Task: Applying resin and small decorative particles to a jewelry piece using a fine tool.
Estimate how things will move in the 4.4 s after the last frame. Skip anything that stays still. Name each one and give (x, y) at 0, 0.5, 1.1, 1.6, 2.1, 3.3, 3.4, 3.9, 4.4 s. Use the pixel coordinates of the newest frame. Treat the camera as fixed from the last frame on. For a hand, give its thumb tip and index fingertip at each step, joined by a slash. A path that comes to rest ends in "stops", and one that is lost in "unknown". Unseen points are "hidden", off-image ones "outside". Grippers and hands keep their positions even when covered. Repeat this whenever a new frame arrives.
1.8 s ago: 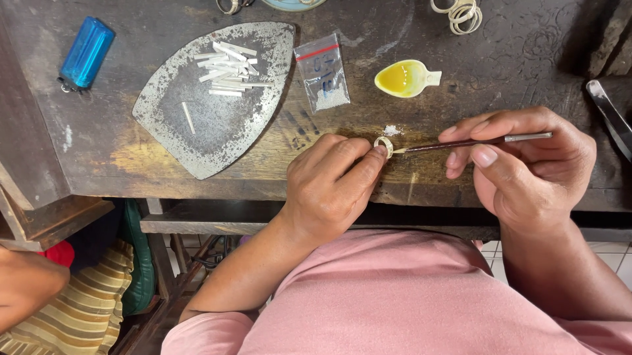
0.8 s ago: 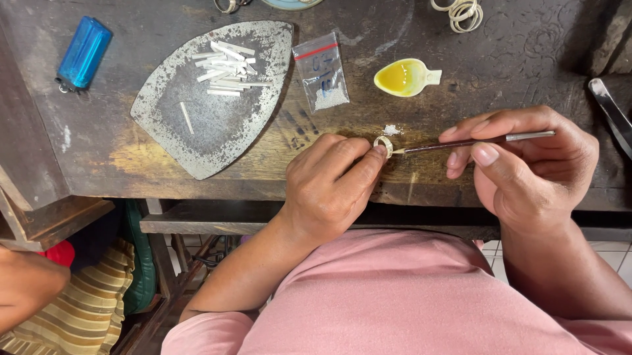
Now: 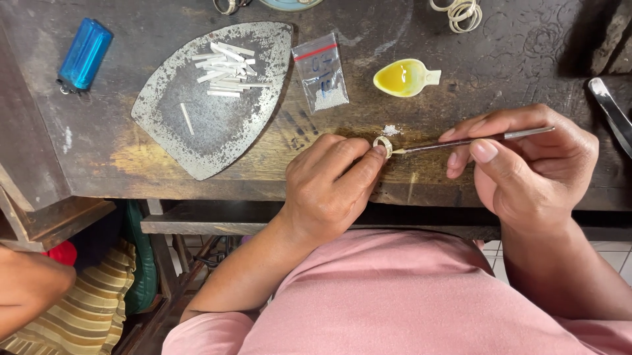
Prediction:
left hand: (379, 151)/(381, 149) (380, 152)/(380, 152) (379, 156)/(379, 162) (380, 155)/(378, 162) (379, 153)/(380, 155) (377, 153)/(379, 151) stops

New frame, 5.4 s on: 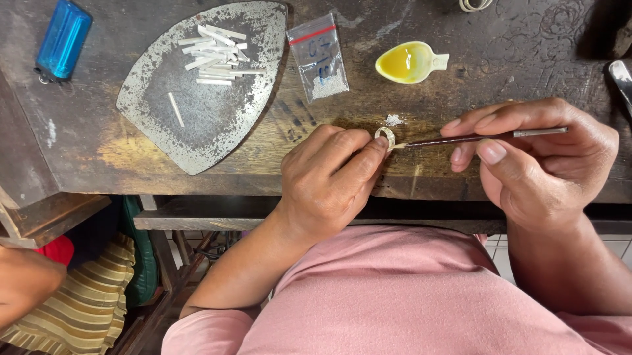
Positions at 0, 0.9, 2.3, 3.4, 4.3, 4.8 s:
pale silver ring: (385, 137) (385, 137) (380, 145) (382, 134) (382, 133) (373, 146)
thin brown-handled brush: (480, 137) (480, 137) (491, 121) (486, 132) (482, 132) (489, 128)
left hand: (381, 144)/(383, 141) (381, 145)/(383, 142) (379, 147)/(374, 155) (380, 136)/(376, 142) (379, 139)/(379, 143) (375, 148)/(367, 160)
right hand: (483, 148)/(488, 128) (483, 145)/(488, 129) (491, 118)/(495, 114) (490, 137)/(492, 122) (487, 138)/(491, 122) (500, 132)/(495, 120)

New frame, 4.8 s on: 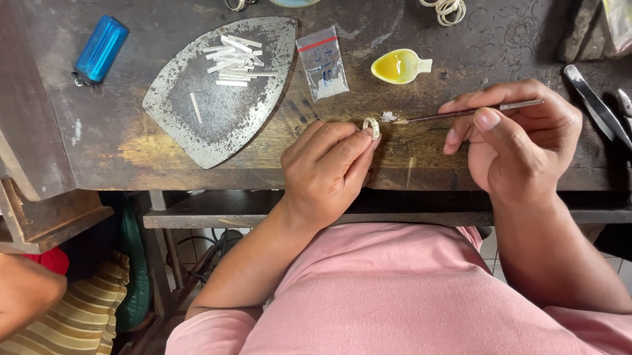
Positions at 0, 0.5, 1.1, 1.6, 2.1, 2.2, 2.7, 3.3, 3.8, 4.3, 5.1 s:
thin brown-handled brush: (469, 112) (457, 130) (450, 129) (452, 129) (452, 130) (451, 129) (453, 130) (452, 130) (452, 131) (457, 130) (508, 97)
left hand: (372, 131)/(367, 138) (372, 139)/(366, 146) (370, 133)/(367, 142) (371, 134)/(367, 143) (373, 133)/(367, 143) (373, 133)/(367, 143) (372, 134)/(369, 143) (373, 134)/(368, 144) (372, 134)/(369, 143) (372, 134)/(367, 144) (362, 130)/(360, 120)
right hand: (478, 114)/(474, 107) (467, 132)/(460, 127) (456, 130)/(452, 126) (458, 129)/(453, 125) (458, 131)/(452, 125) (458, 130)/(451, 123) (461, 130)/(457, 127) (460, 130)/(455, 125) (457, 132)/(454, 126) (465, 131)/(460, 127) (505, 102)/(516, 84)

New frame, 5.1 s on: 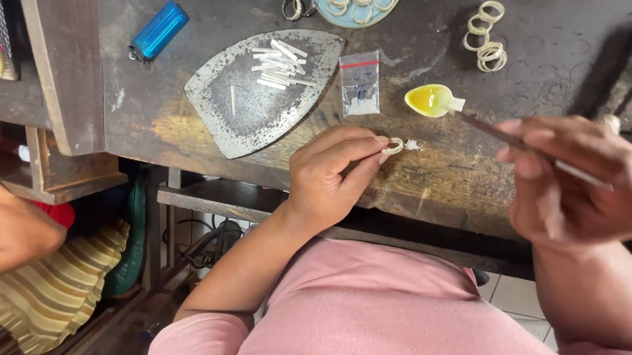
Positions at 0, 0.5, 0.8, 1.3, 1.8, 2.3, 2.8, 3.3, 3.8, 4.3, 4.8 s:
pale silver ring: (392, 146) (399, 142) (395, 141) (374, 134) (370, 126) (368, 122) (407, 163) (418, 160) (260, 69) (270, 1) (278, 4)
thin brown-handled brush: (531, 150) (538, 132) (540, 131) (539, 130) (536, 132) (533, 130) (539, 133) (542, 131) (532, 127) (534, 129) (529, 129)
left hand: (384, 152)/(384, 142) (392, 146)/(390, 142) (390, 148)/(387, 143) (371, 149)/(368, 140) (367, 129)/(373, 126) (369, 123)/(379, 120) (403, 159)/(408, 148) (414, 164)/(412, 156) (251, 71)/(254, 58) outside outside/(278, 4)
right hand: (528, 155)/(541, 140) (541, 139)/(545, 122) (542, 137)/(549, 123) (537, 131)/(540, 125) (537, 136)/(539, 124) (540, 133)/(547, 123) (539, 137)/(546, 123) (542, 133)/(544, 120) (534, 128)/(534, 118) (536, 132)/(536, 121) (536, 133)/(535, 124)

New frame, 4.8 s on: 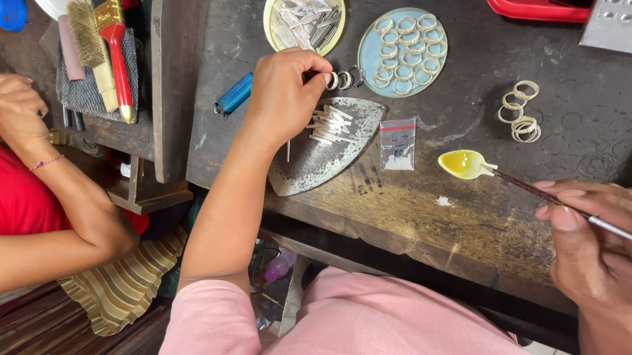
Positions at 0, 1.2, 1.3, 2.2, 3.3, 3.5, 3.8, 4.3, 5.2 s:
left hand: (325, 72)/(332, 79) (328, 74)/(335, 79) (328, 74)/(336, 79) (329, 74)/(334, 78) (385, 229)/(372, 237) (363, 240)/(356, 252) (279, 98)/(283, 101) (322, 76)/(326, 85) (321, 79)/(323, 88)
right hand: (566, 207)/(565, 197) (564, 202)/(561, 195) (564, 203)/(564, 195) (565, 204)/(563, 194) (552, 205)/(555, 191) (560, 196)/(559, 191) (557, 193)/(563, 183) (559, 201)/(560, 190) (557, 201)/(564, 192)

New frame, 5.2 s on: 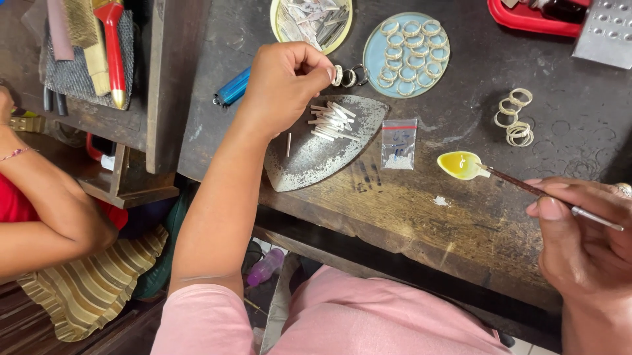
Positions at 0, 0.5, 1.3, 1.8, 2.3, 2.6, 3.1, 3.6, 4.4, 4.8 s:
pale silver ring: (336, 75) (345, 50) (360, 49) stops
thin brown-handled brush: (549, 197) (543, 195) (549, 197) (550, 197) (549, 197) (549, 197) (549, 197) (549, 198) (549, 199) (523, 197)
left hand: (328, 73)/(330, 81) (329, 51)/(335, 59) (336, 44)/(349, 60) (344, 39)/(355, 52) (352, 39)/(359, 51) (351, 39)/(358, 52) (351, 40)/(360, 51) (348, 39)/(353, 39) (331, 227)/(324, 243) (322, 232)/(316, 250)
right hand: (551, 199)/(557, 191) (543, 198)/(550, 192) (546, 199)/(552, 195) (547, 200)/(552, 193) (544, 200)/(549, 194) (544, 198)/(550, 194) (544, 199)/(553, 196) (545, 200)/(553, 194) (545, 203)/(552, 191) (525, 190)/(526, 188)

